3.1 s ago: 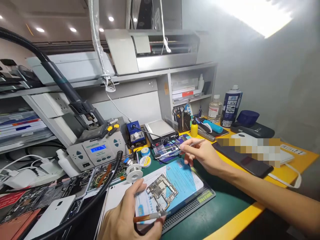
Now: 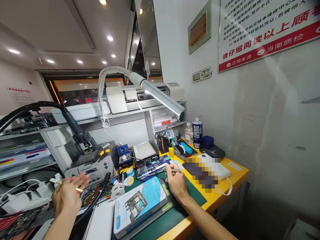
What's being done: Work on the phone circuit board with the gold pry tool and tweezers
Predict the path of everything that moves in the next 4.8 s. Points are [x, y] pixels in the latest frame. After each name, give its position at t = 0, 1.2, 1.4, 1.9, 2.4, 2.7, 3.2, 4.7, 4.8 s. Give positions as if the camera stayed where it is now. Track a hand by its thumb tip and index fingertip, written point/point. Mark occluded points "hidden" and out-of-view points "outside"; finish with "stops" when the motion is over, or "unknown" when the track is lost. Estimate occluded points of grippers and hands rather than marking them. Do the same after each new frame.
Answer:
gold pry tool: [74, 188] [110, 184] [111, 172] [106, 170] [108, 181] [110, 189] stops
silver tweezers: [174, 169] [178, 167] [174, 158] [145, 169] [150, 167] [146, 168] stops
left hand: [78, 167]/[79, 167] [113, 169]/[117, 170] [112, 169]/[119, 170] [113, 171]/[115, 173] unknown
right hand: [165, 166]/[165, 165] [173, 164]/[173, 167] [166, 157]/[167, 159] [139, 171]/[141, 172] [141, 168]/[144, 178] [139, 171]/[144, 181] [137, 173]/[143, 182] [138, 178]/[146, 182] [138, 177]/[146, 181]

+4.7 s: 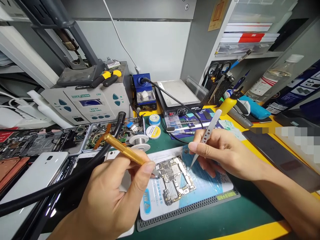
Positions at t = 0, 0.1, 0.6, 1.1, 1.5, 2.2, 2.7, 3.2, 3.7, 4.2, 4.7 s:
gold pry tool: [130, 154] [131, 155] [136, 160] [137, 161] [140, 161] [147, 158] [154, 162] [158, 162] [155, 160] [141, 153] [146, 157]
silver tweezers: [206, 138] [206, 138] [203, 140] [202, 140] [201, 141] [199, 155] stops
left hand: [147, 164]/[151, 165] [148, 165]/[150, 166] [154, 169]/[151, 174] [155, 170]/[153, 174] [156, 174]/[154, 172] [158, 171]/[153, 177] [159, 176]/[159, 178] [163, 176]/[162, 181] [161, 176]/[161, 177] [155, 171]/[156, 170] [157, 173]/[155, 177]
right hand: [186, 150]/[204, 161] [187, 148]/[202, 158] [183, 151]/[201, 169] [181, 153]/[203, 171] [181, 153]/[200, 171] [175, 173]/[180, 178] [176, 173]/[177, 178] [177, 174]/[177, 178] [175, 177]/[178, 177] stops

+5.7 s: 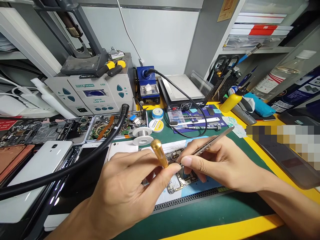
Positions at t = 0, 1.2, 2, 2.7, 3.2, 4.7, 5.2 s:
gold pry tool: [161, 155] [155, 145] [154, 146] [144, 136] [135, 128] [216, 131] [233, 119]
silver tweezers: [205, 147] [204, 147] [203, 149] [204, 147] [203, 148] [266, 125] [281, 105]
left hand: [171, 167]/[163, 178] [171, 161]/[163, 165] [163, 163]/[167, 167] [162, 153]/[160, 160] [159, 143]/[149, 161] [217, 157]/[194, 160] [198, 153]/[190, 162]
right hand: [180, 165]/[183, 169] [180, 162]/[182, 167] [181, 163]/[183, 168] [182, 163]/[192, 174] [185, 156]/[177, 160] [233, 145]/[226, 155] [239, 108]/[243, 130]

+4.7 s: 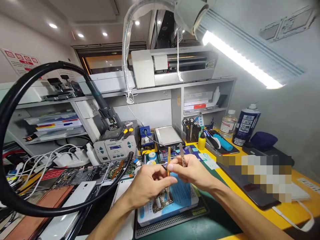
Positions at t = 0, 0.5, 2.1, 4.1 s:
gold pry tool: [169, 162] [174, 155] [174, 155] [169, 164]
silver tweezers: [182, 157] [189, 148] [189, 147] [183, 154]
left hand: [173, 176]/[165, 182] [168, 177]/[166, 185] outside outside
right hand: [168, 166]/[174, 173] [173, 151]/[181, 160] [174, 150]/[176, 155] [167, 160]/[176, 167]

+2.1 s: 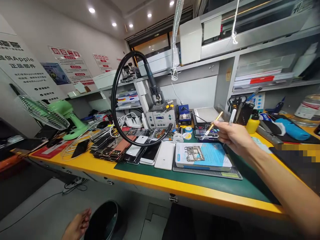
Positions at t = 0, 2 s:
gold pry tool: [212, 126] [206, 130]
silver tweezers: [231, 120] [222, 123]
left hand: [93, 203]/[91, 204] [149, 168]/[140, 179]
right hand: [213, 122]/[214, 126] [205, 126]/[213, 134]

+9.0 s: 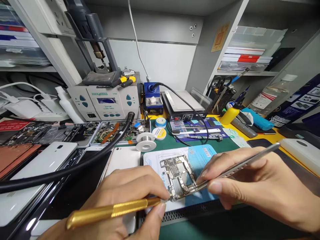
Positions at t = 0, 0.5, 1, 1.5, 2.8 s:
gold pry tool: [118, 210] [119, 184] [116, 179] [123, 179] [121, 176]
silver tweezers: [233, 170] outside outside outside outside
left hand: [156, 193]/[168, 200] [158, 204]/[165, 202] [160, 207]/[164, 198] [161, 210]/[165, 200] [158, 208]/[164, 198]
right hand: [211, 189]/[204, 179] [202, 225]/[203, 222] [200, 218]/[201, 211] [200, 215]/[198, 214] [198, 217]/[198, 215]

